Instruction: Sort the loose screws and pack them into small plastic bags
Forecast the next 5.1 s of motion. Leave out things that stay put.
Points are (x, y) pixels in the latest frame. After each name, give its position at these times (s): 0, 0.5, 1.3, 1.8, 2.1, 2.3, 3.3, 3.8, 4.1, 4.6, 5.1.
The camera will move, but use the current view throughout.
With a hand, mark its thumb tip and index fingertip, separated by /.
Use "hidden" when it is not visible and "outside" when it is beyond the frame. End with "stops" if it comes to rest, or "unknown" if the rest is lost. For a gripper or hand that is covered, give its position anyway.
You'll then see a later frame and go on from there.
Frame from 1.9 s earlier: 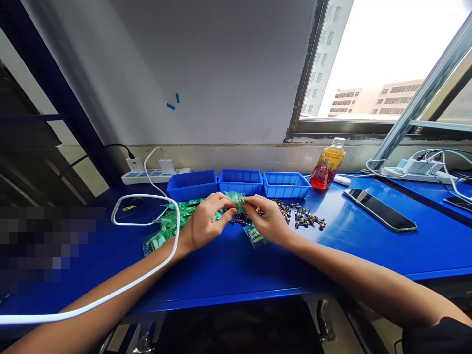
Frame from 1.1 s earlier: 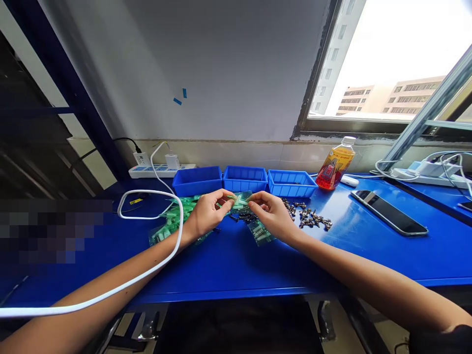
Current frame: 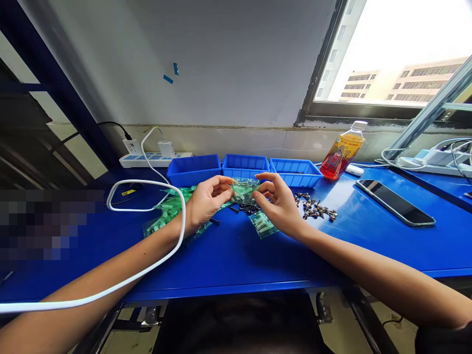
left hand: (238, 192)/(235, 184) (239, 192)/(234, 193) (238, 194)/(235, 196) (237, 192)/(235, 195) (236, 192)/(235, 196) (236, 193)/(235, 197) (236, 191)/(237, 196) (238, 196)/(240, 192) (237, 195)/(235, 177) (237, 193)/(236, 193) (237, 196)/(237, 196)
right hand: (254, 193)/(253, 179) (252, 194)/(249, 196) (250, 196)/(258, 208) (249, 198)/(257, 208) (249, 198)/(258, 208) (249, 198)/(257, 208) (249, 198)/(255, 208) (255, 185)/(249, 197) (254, 188)/(257, 177) (248, 194)/(245, 201) (245, 199)/(242, 201)

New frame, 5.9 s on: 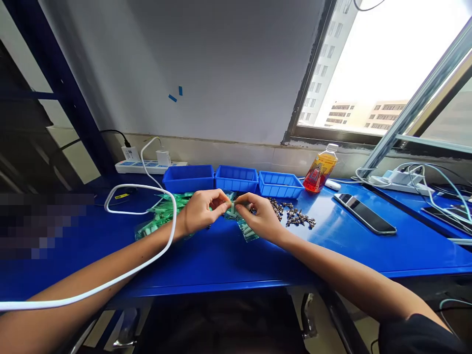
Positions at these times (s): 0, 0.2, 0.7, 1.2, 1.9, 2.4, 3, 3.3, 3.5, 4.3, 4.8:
left hand: (232, 205)/(229, 208) (229, 198)/(226, 201) (232, 197)/(223, 198) (232, 201)/(220, 198) (228, 203)/(220, 204) (226, 205)/(220, 206) (226, 206)/(219, 208) (227, 205)/(220, 208) (228, 206)/(220, 209) (233, 202)/(223, 204) (228, 202)/(226, 202)

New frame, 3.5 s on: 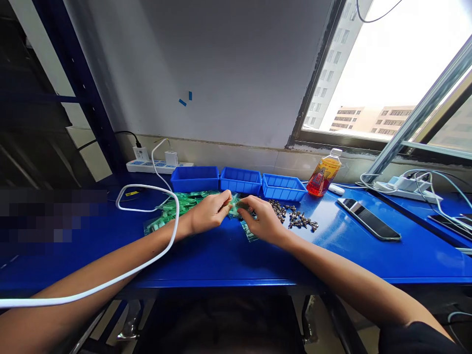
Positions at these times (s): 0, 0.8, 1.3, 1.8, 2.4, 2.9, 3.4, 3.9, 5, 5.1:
right hand: (239, 209)/(236, 209) (240, 207)/(238, 208) (244, 201)/(239, 203) (244, 201)/(239, 203) (241, 206)/(237, 208) (239, 207)/(236, 208) (240, 207)/(237, 210) (239, 208)/(237, 209) (245, 201)/(240, 202) (245, 202)/(240, 202)

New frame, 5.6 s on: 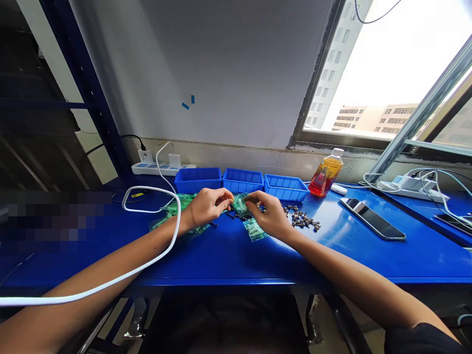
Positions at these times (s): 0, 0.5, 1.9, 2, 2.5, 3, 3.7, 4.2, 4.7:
small green plastic bag: (240, 204) (238, 204) (237, 206) (237, 206) (237, 205) (239, 200) (220, 175) (209, 169) hidden
left hand: (234, 202)/(232, 205) (230, 204)/(228, 207) (232, 200)/(222, 209) (232, 200)/(222, 210) (231, 201)/(224, 207) (237, 198)/(234, 207) (211, 174)/(210, 177) (202, 174)/(200, 169) (206, 178)/(204, 168)
right hand: (246, 202)/(242, 204) (245, 203)/(241, 206) (244, 206)/(240, 207) (243, 206)/(240, 208) (243, 207)/(239, 206) (248, 204)/(239, 203) (243, 208)/(237, 209) (239, 213)/(234, 214) (254, 199)/(251, 201)

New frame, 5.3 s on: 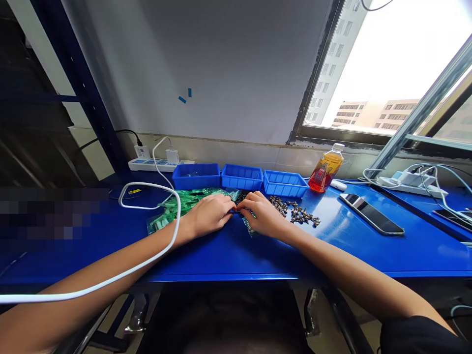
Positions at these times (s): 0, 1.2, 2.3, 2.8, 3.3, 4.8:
left hand: (230, 213)/(232, 213) (220, 210)/(225, 210) (227, 205)/(231, 204) (230, 206)/(236, 205) (231, 203)/(233, 204) (229, 204)/(229, 204)

